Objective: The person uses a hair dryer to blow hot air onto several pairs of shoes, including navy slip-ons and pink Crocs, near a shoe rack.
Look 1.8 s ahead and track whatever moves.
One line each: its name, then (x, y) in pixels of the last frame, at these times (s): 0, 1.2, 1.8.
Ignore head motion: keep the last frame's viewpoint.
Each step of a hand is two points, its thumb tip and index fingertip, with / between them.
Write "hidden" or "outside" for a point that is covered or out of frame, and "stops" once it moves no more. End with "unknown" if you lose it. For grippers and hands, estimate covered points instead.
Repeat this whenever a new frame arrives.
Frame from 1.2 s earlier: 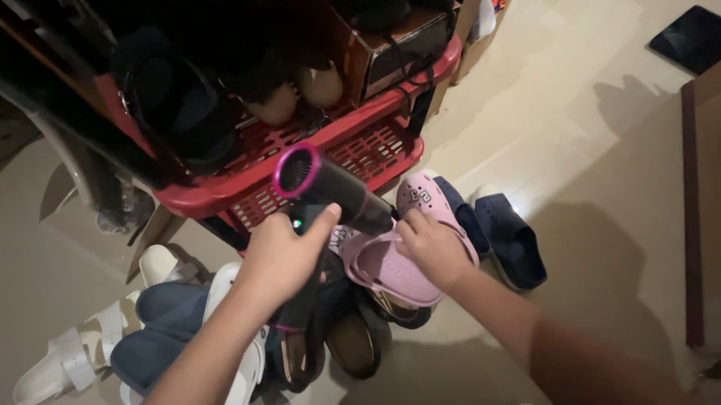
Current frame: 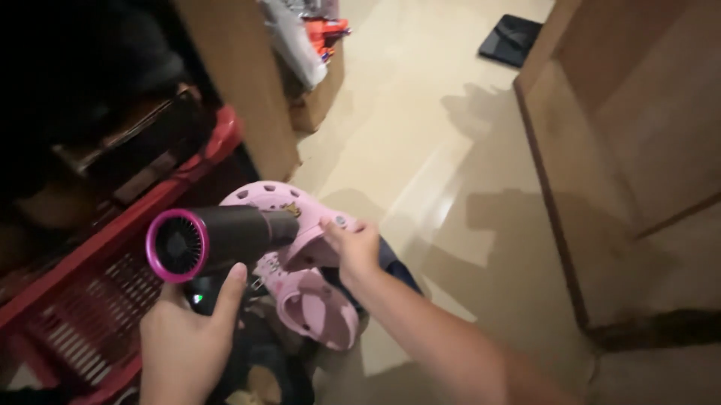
black and magenta hair dryer: (214, 242) (203, 257) (207, 226)
pink Croc clog: (295, 222) (315, 273) (297, 265)
left hand: (240, 271)/(208, 273) (234, 286)/(192, 296) (232, 252)/(207, 271)
right hand: (327, 220)/(353, 221) (289, 245)/(277, 257) (300, 243)/(284, 256)

